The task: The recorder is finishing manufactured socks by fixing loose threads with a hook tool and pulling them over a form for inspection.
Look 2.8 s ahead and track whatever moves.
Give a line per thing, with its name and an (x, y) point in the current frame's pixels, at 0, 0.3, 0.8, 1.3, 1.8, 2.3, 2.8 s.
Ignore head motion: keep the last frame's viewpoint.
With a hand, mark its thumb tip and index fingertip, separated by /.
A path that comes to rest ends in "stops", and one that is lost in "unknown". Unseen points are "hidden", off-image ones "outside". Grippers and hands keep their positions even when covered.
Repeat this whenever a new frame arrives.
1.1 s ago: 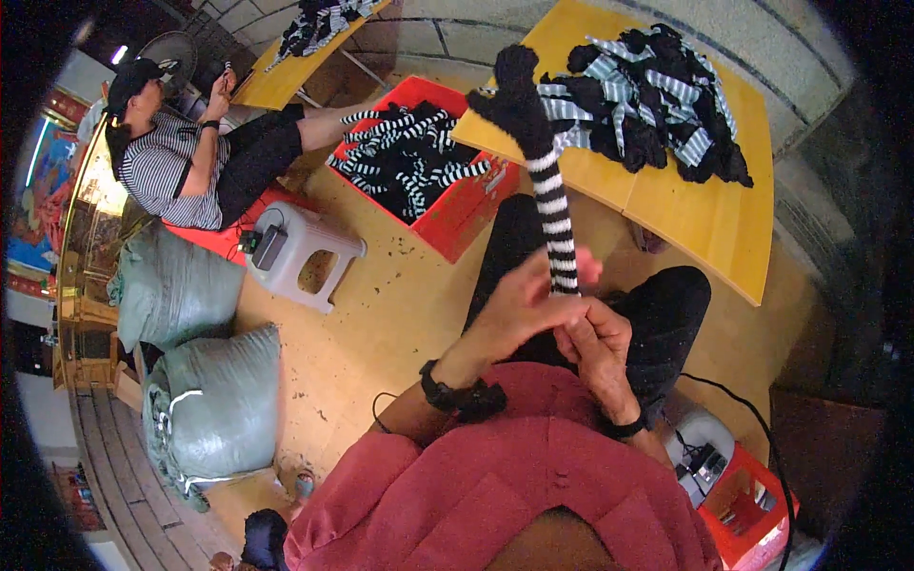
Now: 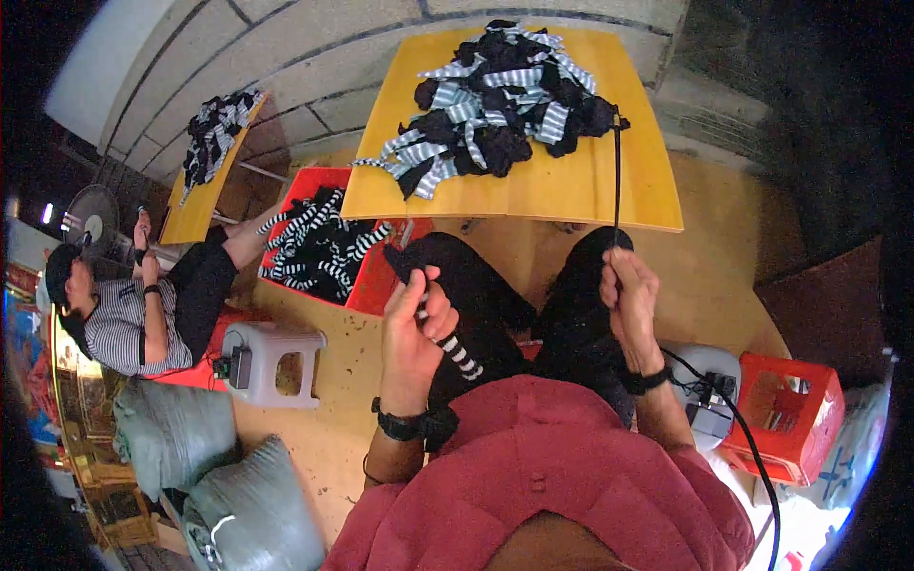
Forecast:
black and white striped sock: (433, 317) (468, 319) (482, 324) (491, 315) (503, 352) (467, 313) (435, 304)
left hand: (409, 274)/(431, 274) (443, 276)/(481, 274) (472, 303)/(501, 308) (496, 325)/(489, 303) (447, 294)/(447, 291) (463, 312)/(466, 301) unknown
right hand: (617, 251)/(606, 262) (617, 218)/(607, 229) (540, 289)/(522, 263) (503, 303)/(494, 291) (479, 318)/(484, 309) (456, 273)/(458, 260) (440, 267)/(438, 259)

